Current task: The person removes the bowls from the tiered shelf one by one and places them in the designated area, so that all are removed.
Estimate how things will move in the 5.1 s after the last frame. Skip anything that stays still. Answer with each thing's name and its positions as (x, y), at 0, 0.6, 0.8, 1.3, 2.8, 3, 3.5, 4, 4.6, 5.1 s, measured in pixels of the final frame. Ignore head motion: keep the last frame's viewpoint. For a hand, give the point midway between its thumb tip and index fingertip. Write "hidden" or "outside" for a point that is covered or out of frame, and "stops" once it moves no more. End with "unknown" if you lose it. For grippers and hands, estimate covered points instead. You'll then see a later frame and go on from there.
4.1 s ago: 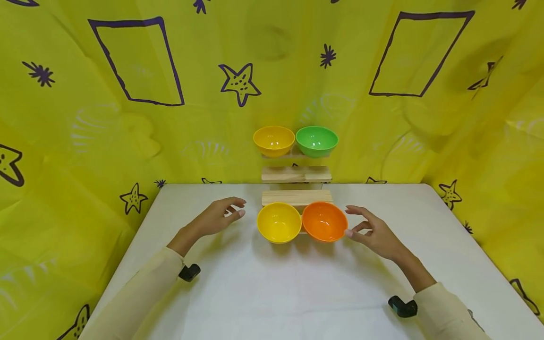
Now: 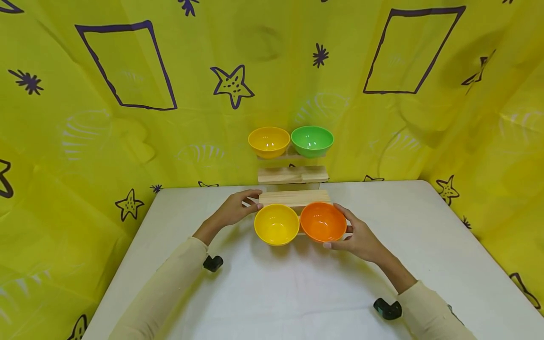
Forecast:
orange plastic bowl: (323, 222) (326, 224) (327, 225) (328, 226) (334, 238) (331, 245) (326, 259) (318, 270) (305, 277) (293, 283)
right hand: (333, 223) (336, 225) (337, 226) (338, 228) (344, 241) (342, 246) (337, 259) (329, 269) (317, 275) (303, 280)

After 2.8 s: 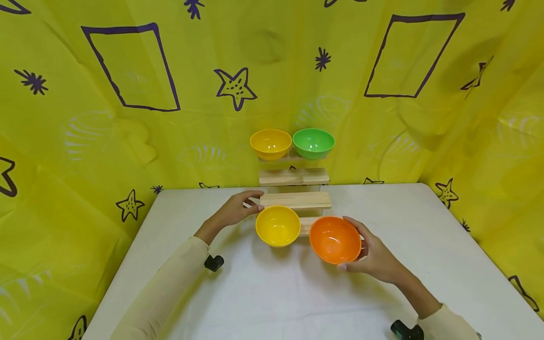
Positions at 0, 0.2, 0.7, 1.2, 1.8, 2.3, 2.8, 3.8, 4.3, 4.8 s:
orange plastic bowl: (335, 240) (333, 246) (328, 260) (320, 271) (307, 279) (294, 285) (289, 286) (280, 287) (274, 287) (263, 287)
right hand: (345, 242) (343, 247) (339, 260) (330, 270) (318, 276) (305, 281) (299, 281) (289, 284) (284, 283) (272, 283)

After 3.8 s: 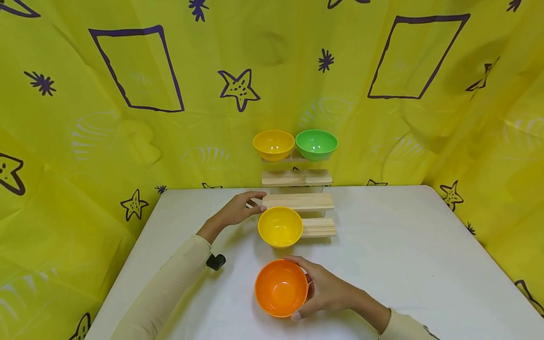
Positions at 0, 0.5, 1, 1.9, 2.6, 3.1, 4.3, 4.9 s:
orange plastic bowl: (281, 288) (276, 288) (265, 287) (250, 287) stops
right hand: (291, 284) (286, 284) (274, 284) (258, 284) (258, 288) (262, 287) (299, 276) (314, 233)

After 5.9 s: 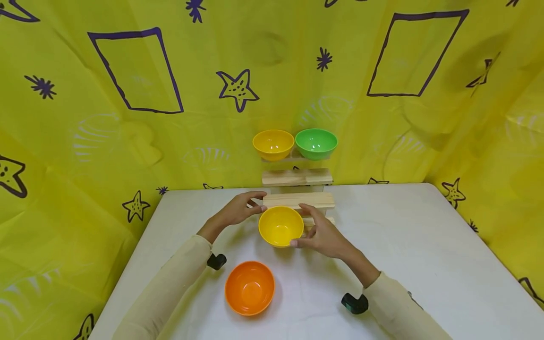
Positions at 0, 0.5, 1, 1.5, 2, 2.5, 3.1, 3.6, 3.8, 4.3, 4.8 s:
yellow plastic bowl: (280, 227) (281, 227) (280, 227) (281, 226) (284, 227) (287, 227) (295, 228) (298, 231) (300, 233) (303, 236) (306, 242)
right hand: (297, 223) (292, 227) (289, 228) (289, 227) (292, 227) (296, 227) (303, 228) (306, 232) (308, 233) (312, 237) (316, 242)

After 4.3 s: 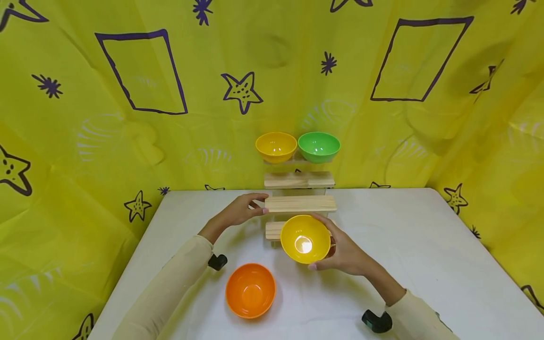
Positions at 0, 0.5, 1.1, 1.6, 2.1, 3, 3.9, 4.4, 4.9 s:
yellow plastic bowl: (305, 239) (308, 245) (309, 253) (306, 262) (307, 270) (305, 284) (303, 288) stops
right hand: (314, 240) (317, 245) (319, 253) (317, 262) (318, 269) (314, 281) (313, 285) stops

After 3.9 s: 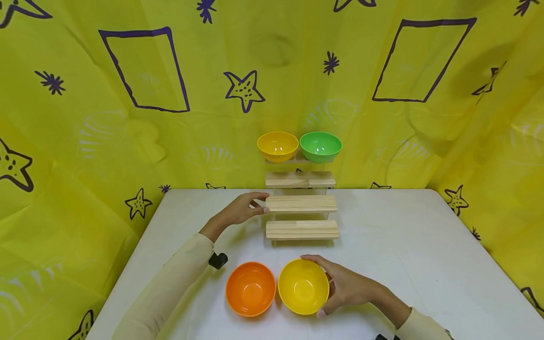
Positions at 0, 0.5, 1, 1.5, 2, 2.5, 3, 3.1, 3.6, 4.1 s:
right hand: (313, 284) (312, 284) (312, 285) (311, 285) (312, 285) (318, 278) (335, 247) (339, 240) (355, 209) (356, 184)

